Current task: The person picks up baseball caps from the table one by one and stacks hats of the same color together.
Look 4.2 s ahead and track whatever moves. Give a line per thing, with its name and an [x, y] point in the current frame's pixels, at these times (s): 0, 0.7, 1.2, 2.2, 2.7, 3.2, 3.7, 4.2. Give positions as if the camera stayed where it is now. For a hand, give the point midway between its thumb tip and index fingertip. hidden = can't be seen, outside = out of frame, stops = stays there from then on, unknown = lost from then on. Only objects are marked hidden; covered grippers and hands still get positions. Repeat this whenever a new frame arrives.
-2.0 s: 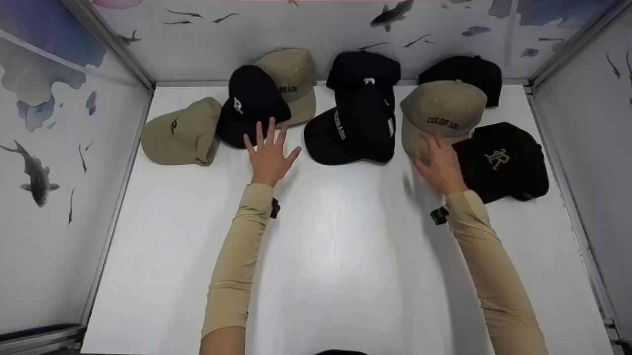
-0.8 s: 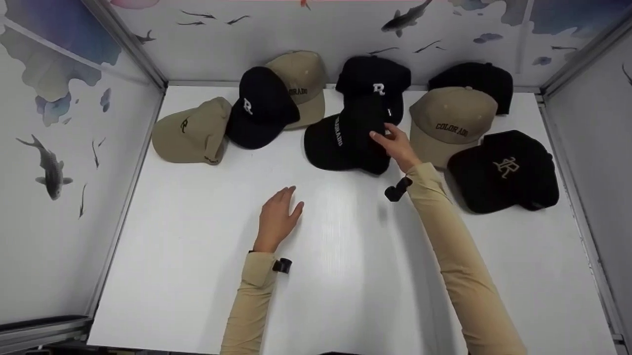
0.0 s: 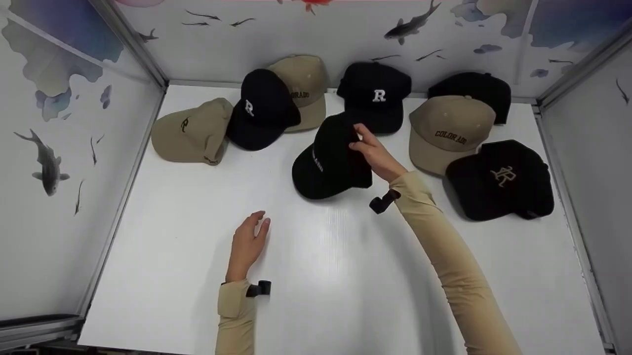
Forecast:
black COLORADO cap: [332, 158] [286, 196] [296, 187] [301, 173] stops
black cap with gold gothic R: [502, 180] [502, 180] [502, 180] [492, 183] [500, 181] [496, 177] [491, 172] [473, 175]
left hand: [273, 217] [266, 226] [278, 227] [284, 224] [283, 218] stops
right hand: [351, 141] [310, 164] [328, 156] [489, 150] [545, 168] unknown

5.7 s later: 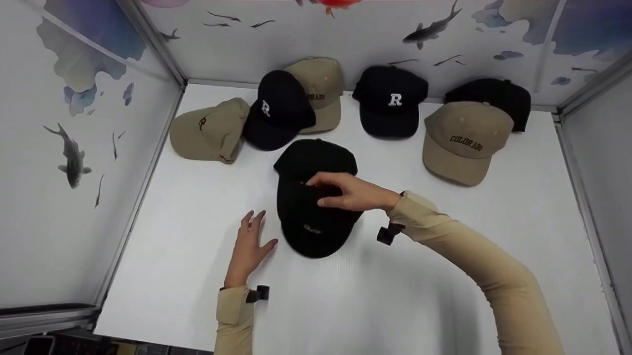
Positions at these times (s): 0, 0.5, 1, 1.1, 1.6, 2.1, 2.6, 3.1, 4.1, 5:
black cap with gold gothic R: [316, 213] [305, 201] [310, 196] stops
tan COLORADO cap: [465, 140] [465, 140] [465, 140] [465, 140] [465, 140] [465, 140] [462, 138] [456, 153] [427, 172] [400, 190]
left hand: [276, 227] [289, 225] [300, 225] stops
right hand: [318, 197] [296, 171] [321, 156] [322, 156] [339, 152] [407, 150] [470, 135] [473, 140] [437, 160] [410, 173]

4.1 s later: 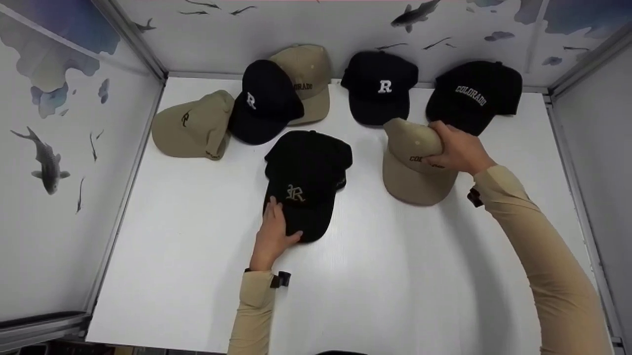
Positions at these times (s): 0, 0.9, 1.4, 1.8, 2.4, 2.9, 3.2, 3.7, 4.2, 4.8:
tan COLORADO cap: [419, 161] [393, 180] stops
tan cap with black gothic R: [193, 126] [193, 126] [193, 126] [193, 126] [193, 126] [193, 126] [193, 125] [199, 135] [211, 152] [217, 165]
left hand: [296, 218] [295, 218] [296, 218] [289, 207] [256, 168] [245, 153] [235, 143] [240, 147] [258, 154] [240, 129]
right hand: [429, 148] [402, 162] [410, 177] [432, 189] [453, 211] [454, 223] [457, 226] [455, 230] [450, 230] [461, 234]

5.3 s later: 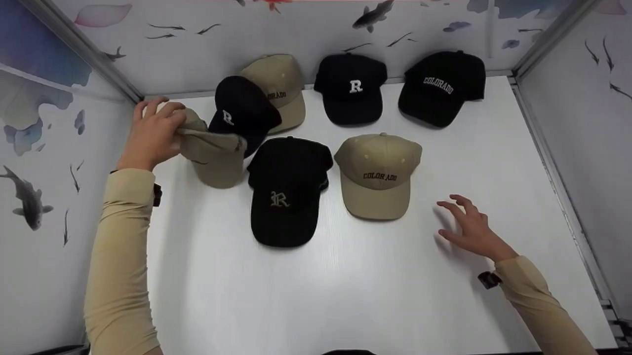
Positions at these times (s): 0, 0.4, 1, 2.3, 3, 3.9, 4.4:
tan cap with black gothic R: [210, 150] [210, 126] [302, 174] [378, 192] [377, 198] [377, 195] [374, 194]
left hand: [185, 132] [190, 111] [300, 151] [398, 155] [394, 158] [388, 153] [373, 141]
right hand: [441, 218] [441, 220] [443, 221] [462, 233] [394, 246] [395, 231] [395, 228]

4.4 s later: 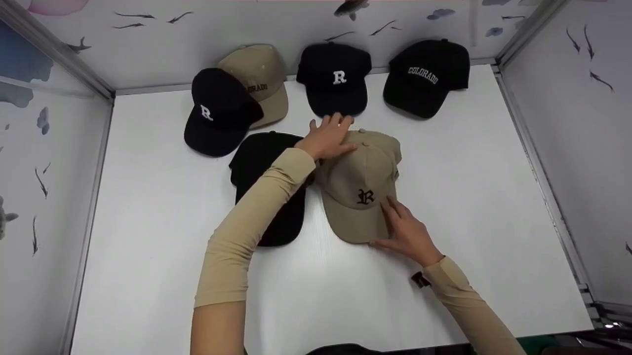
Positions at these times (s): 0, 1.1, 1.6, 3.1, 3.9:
navy cap with white R: [220, 111] [204, 117] [187, 132] [186, 154] [189, 127]
left hand: [358, 134] [235, 114] [225, 121] [179, 108] [197, 76]
right hand: [381, 222] [381, 223] [381, 223] [446, 218] [456, 229]

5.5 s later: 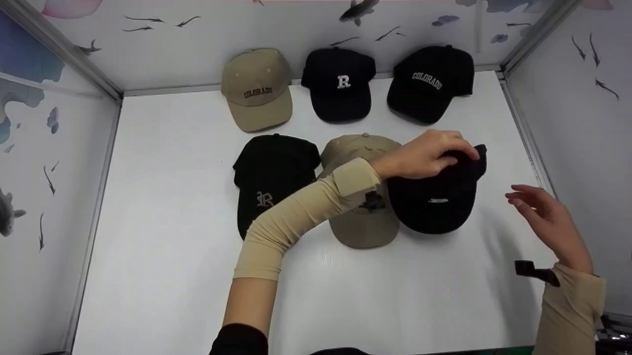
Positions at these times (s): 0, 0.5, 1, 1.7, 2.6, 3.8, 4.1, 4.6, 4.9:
black COLORADO cap: [278, 142] [278, 142] [278, 142] [278, 142] [309, 150] [260, 152] stops
black cap with gold gothic R: [270, 188] [270, 188] [270, 188] [270, 188] [273, 195] [260, 205] stops
navy cap with white R: [436, 188] [447, 181] [456, 185] [450, 185] [439, 186] stops
left hand: [470, 160] [492, 160] [499, 162] [436, 154] [307, 151] [267, 191] [268, 191] unknown
right hand: [515, 198] [523, 197] [518, 203] [497, 200] [480, 170] [440, 110] [437, 91] [440, 86] [443, 79]

